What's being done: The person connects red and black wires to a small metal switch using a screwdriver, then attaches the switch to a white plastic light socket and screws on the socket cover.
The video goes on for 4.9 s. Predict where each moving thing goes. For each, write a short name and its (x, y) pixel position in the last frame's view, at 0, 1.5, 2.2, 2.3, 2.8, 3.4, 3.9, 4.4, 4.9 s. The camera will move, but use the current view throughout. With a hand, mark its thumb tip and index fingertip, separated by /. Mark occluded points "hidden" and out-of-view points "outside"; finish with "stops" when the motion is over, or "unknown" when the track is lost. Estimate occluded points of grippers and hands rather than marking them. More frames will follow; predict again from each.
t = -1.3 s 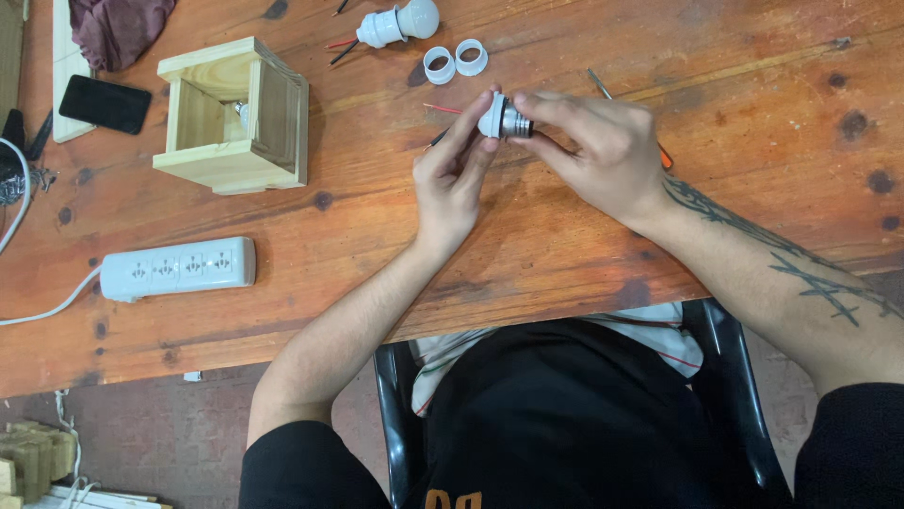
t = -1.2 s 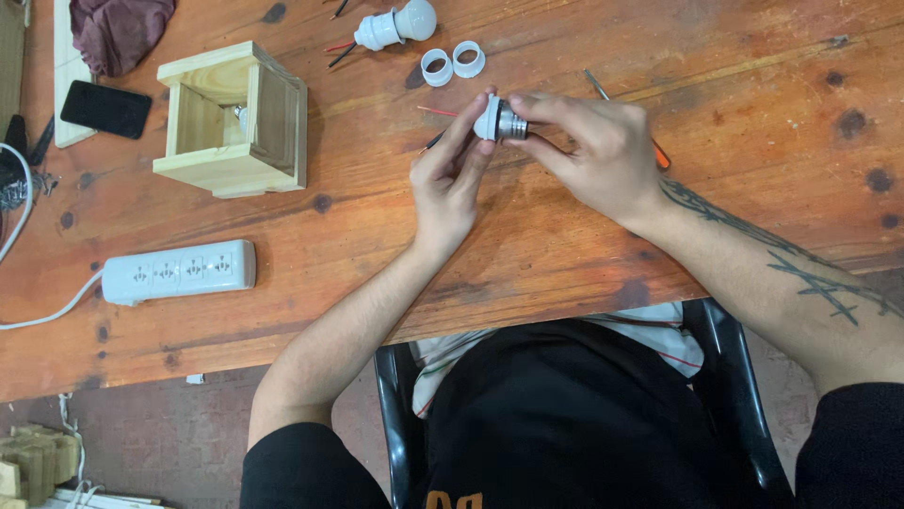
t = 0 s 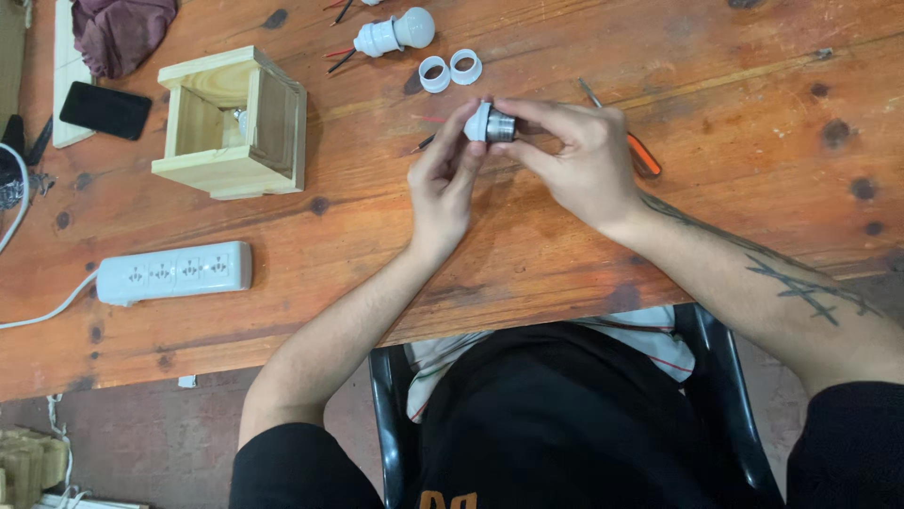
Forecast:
white light socket with metal core and wires: (489, 124) (493, 123) (484, 127) (487, 126) (479, 125) (371, 66) (438, 111) (452, 117) (453, 118)
white plastic socket ring: (434, 73) (434, 73) (434, 73) (434, 73) (434, 73) (422, 83) (459, 107) (465, 116) (465, 118)
left hand: (478, 143)/(471, 104) (477, 144)/(472, 86) (468, 134)/(479, 115) (471, 136)/(478, 94) (464, 133)/(474, 108) (346, 82)/(366, 58) (436, 121)/(443, 92) (439, 124)/(450, 95) (443, 125)/(451, 91)
right hand: (497, 140)/(493, 104) (501, 149)/(513, 106) (500, 146)/(506, 100) (505, 142)/(510, 102) (494, 166)/(510, 102) (426, 98)/(429, 77) (463, 135)/(463, 92) (469, 133)/(461, 101) (472, 135)/(462, 103)

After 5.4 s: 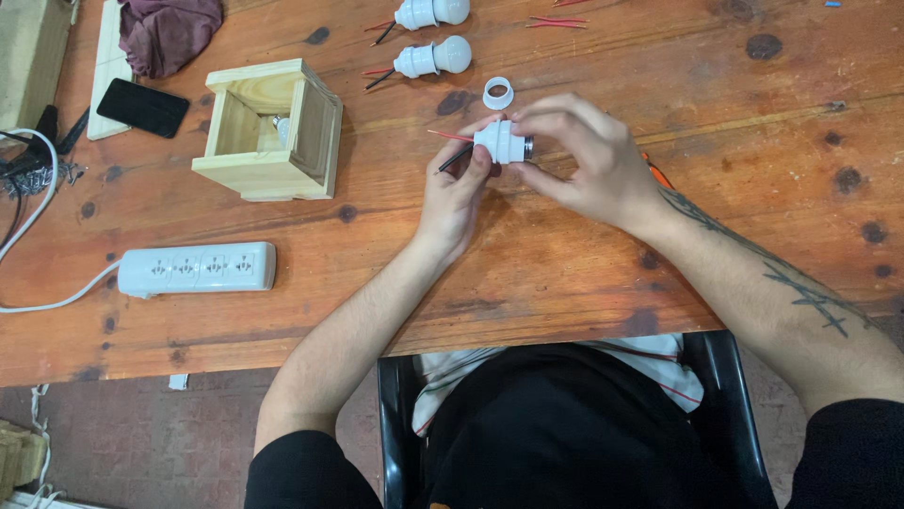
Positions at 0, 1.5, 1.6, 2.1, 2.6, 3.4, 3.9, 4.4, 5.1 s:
white plastic socket ring: (514, 143) (523, 140) (523, 138) (517, 139) (520, 142) (529, 154) (527, 151) (522, 135) (526, 137)
left hand: (483, 141)/(495, 111) (489, 149)/(498, 120) (491, 149)/(499, 118) (490, 140)/(502, 120) (492, 142)/(490, 117) (502, 162)/(504, 129) (501, 158)/(502, 129) (491, 151)/(491, 115) (505, 152)/(497, 116)
right hand: (515, 163)/(513, 132) (504, 167)/(517, 109) (507, 164)/(516, 118) (503, 171)/(512, 122) (510, 169)/(518, 120) (525, 129)/(531, 176) (526, 126)/(518, 171) (509, 159)/(511, 117) (517, 134)/(514, 135)

